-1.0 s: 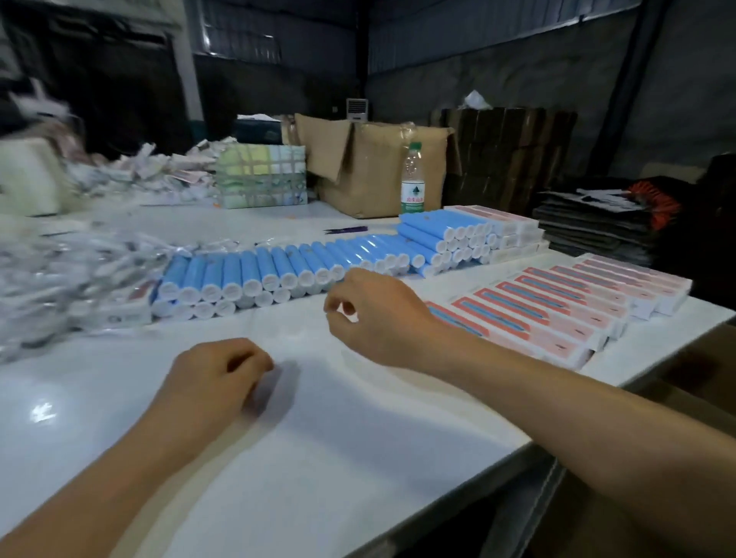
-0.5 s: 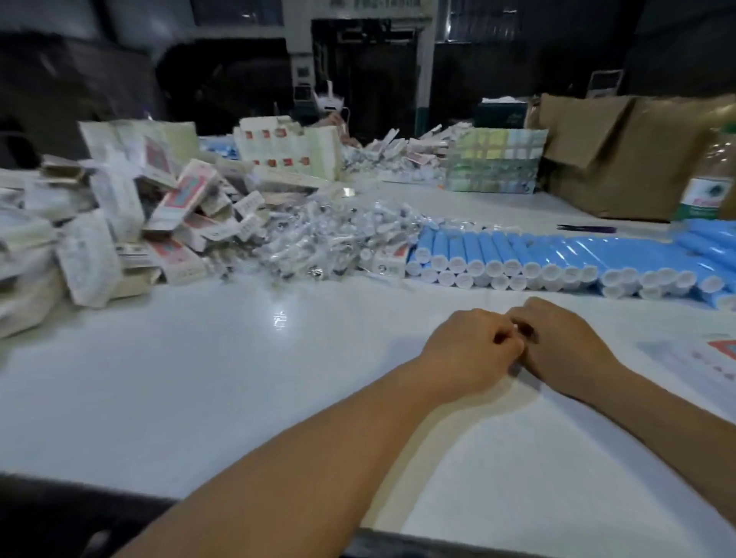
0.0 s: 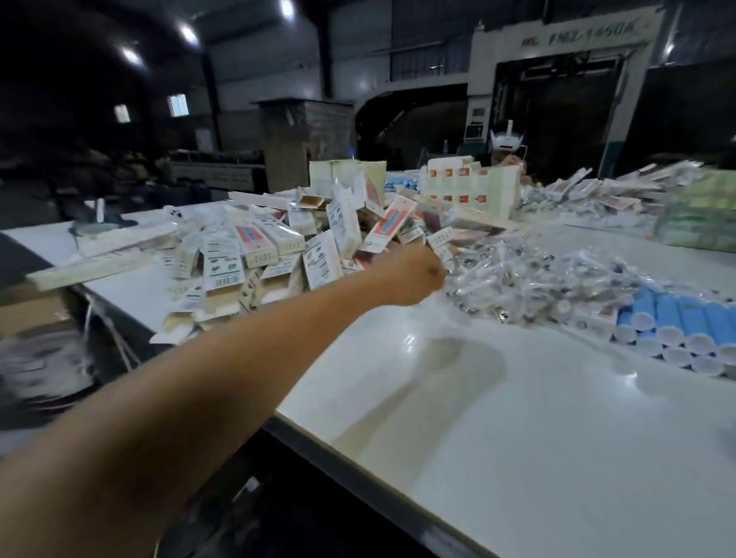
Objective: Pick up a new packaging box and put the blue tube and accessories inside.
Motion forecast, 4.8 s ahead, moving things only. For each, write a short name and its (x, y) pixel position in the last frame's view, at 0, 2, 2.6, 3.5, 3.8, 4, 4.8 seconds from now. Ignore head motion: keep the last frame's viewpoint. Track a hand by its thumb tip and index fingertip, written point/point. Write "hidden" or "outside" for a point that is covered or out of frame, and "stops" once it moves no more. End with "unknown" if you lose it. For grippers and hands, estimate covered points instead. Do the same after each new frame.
white and pink toothbrush box: hidden (729, 400) outside (727, 422) (715, 410) (708, 397) (680, 382)

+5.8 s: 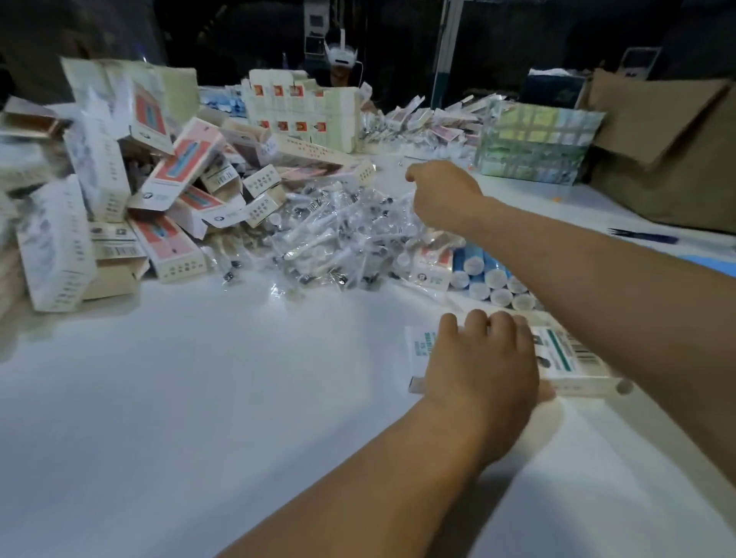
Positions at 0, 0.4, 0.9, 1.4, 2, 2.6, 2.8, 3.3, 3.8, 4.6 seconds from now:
white and pink toothbrush box: (517, 360) (499, 352) (500, 346) (510, 354) (512, 353) (496, 335) (488, 339) (494, 349) (498, 356) (505, 342)
plastic-wrapped brush head: hidden (388, 173) (657, 273) (625, 338) hidden hidden hidden hidden hidden hidden
left hand: (549, 370)/(510, 307) (525, 362)/(493, 302) (545, 364)/(500, 302) (559, 379)/(517, 303) (568, 377)/(523, 304) (540, 352)/(492, 283) (540, 355)/(496, 286) (552, 367)/(508, 298) (560, 374)/(516, 305) (575, 365)/(515, 292)
right hand: (431, 192)/(411, 182) (420, 182)/(415, 185) (667, 255)/(678, 238) (662, 323)/(681, 324) (610, 322)/(613, 354) (629, 337)/(608, 345) (612, 342)/(589, 327) (596, 355)/(587, 377) (599, 358)/(575, 341) (627, 309)/(617, 310)

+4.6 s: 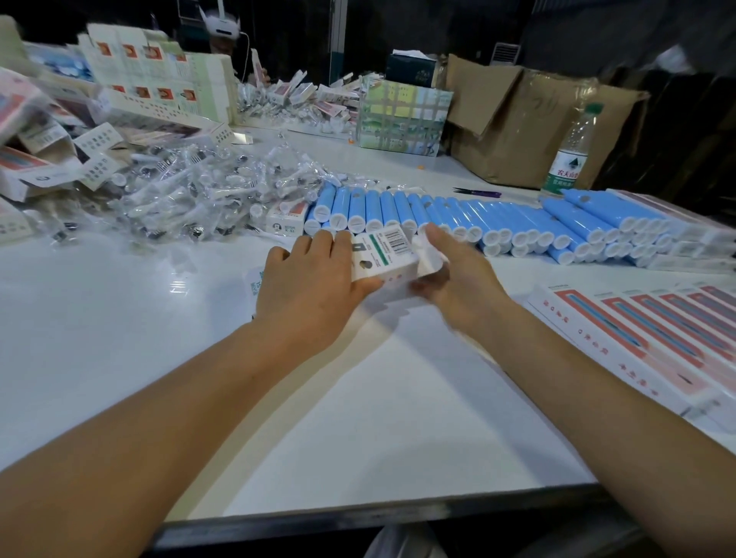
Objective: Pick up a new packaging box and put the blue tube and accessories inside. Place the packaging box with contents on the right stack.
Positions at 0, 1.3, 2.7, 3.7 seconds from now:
white and pink toothbrush box: (339, 267) (344, 275) (340, 266) (496, 306)
left hand: (378, 271)/(342, 224) (385, 288)/(355, 231) (376, 265)/(341, 215) (336, 231)/(350, 246)
right hand: (421, 228)/(429, 235) (416, 256)/(395, 244) (421, 243)/(417, 261) (475, 319)/(472, 263)

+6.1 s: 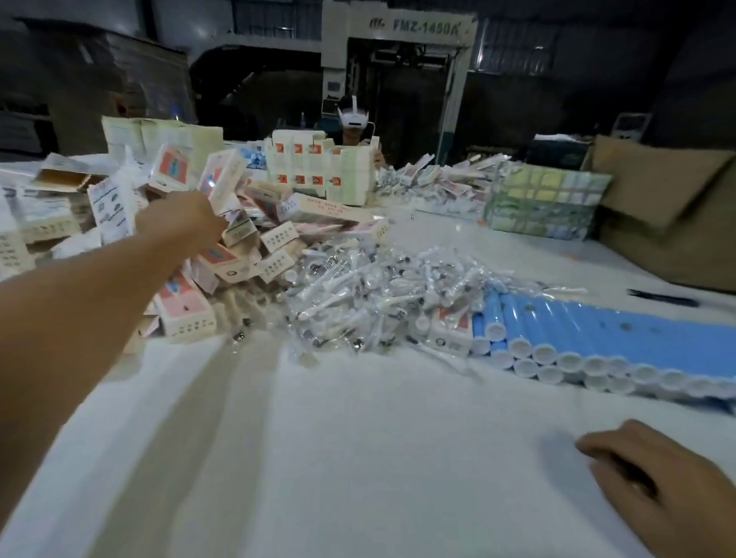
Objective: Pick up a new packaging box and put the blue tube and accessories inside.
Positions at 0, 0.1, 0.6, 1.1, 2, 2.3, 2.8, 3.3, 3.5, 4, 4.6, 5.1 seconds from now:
white and pink toothbrush box: hidden hidden (573, 403) (620, 469) (587, 494) (568, 486) (592, 476) (583, 487) (584, 485) (610, 502) (619, 542) (596, 510)

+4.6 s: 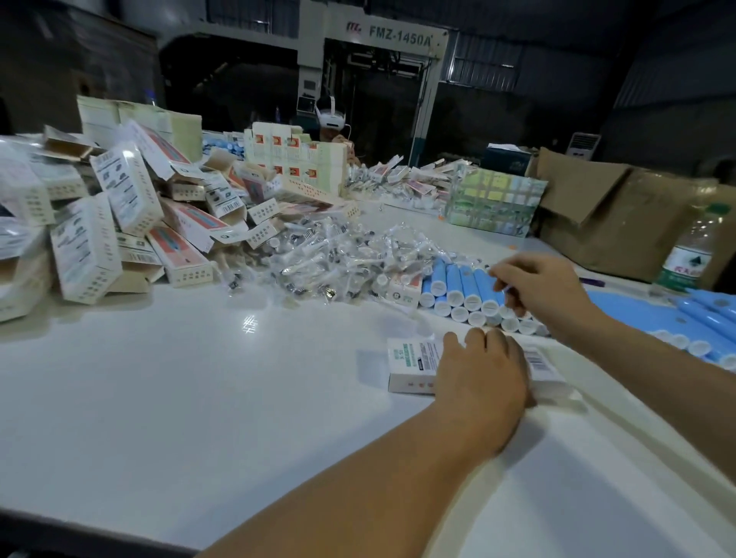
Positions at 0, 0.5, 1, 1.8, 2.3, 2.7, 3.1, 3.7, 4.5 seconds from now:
white and pink toothbrush box: (471, 368) (463, 365) (455, 362) (465, 354) (470, 356) (457, 353) (454, 352) (457, 360) (456, 357)
plastic-wrapped brush head: hidden (366, 239) (489, 218) (568, 337) hidden hidden hidden hidden hidden
right hand: (497, 268)/(489, 280) (382, 254)/(379, 256) (505, 190)/(505, 191) (595, 327)/(600, 331) (571, 325)/(557, 333) (555, 345)/(550, 339) (542, 347)/(546, 318) (536, 343)/(537, 320) (558, 319)/(548, 325)

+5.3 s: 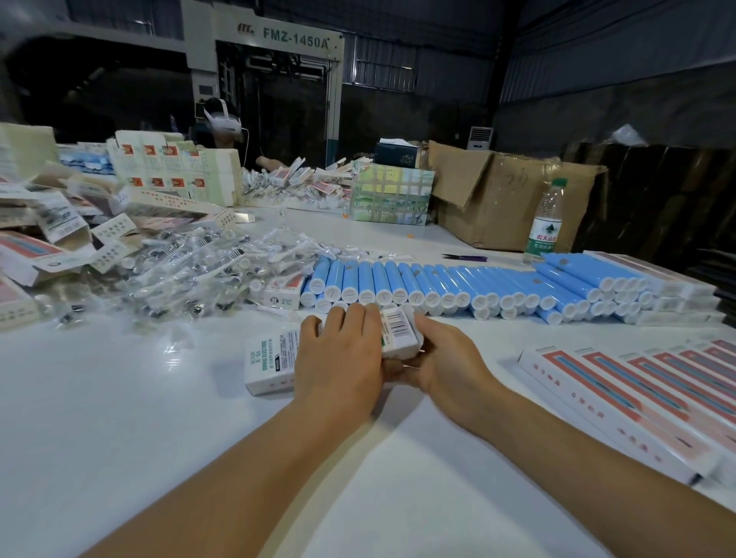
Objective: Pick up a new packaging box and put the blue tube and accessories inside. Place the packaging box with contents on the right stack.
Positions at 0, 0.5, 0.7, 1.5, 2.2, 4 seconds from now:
white and pink toothbrush box: (333, 350) (332, 350) (332, 351) (316, 362) (353, 347) hidden
left hand: (385, 343)/(372, 296) (381, 364)/(367, 313) (381, 383)/(362, 324) (376, 380)/(352, 329) (304, 275)/(340, 301) unknown
right hand: (407, 312)/(377, 325) (406, 339)/(381, 331) (410, 335)/(381, 334) (395, 335)/(402, 358) (345, 356)/(345, 306) unknown

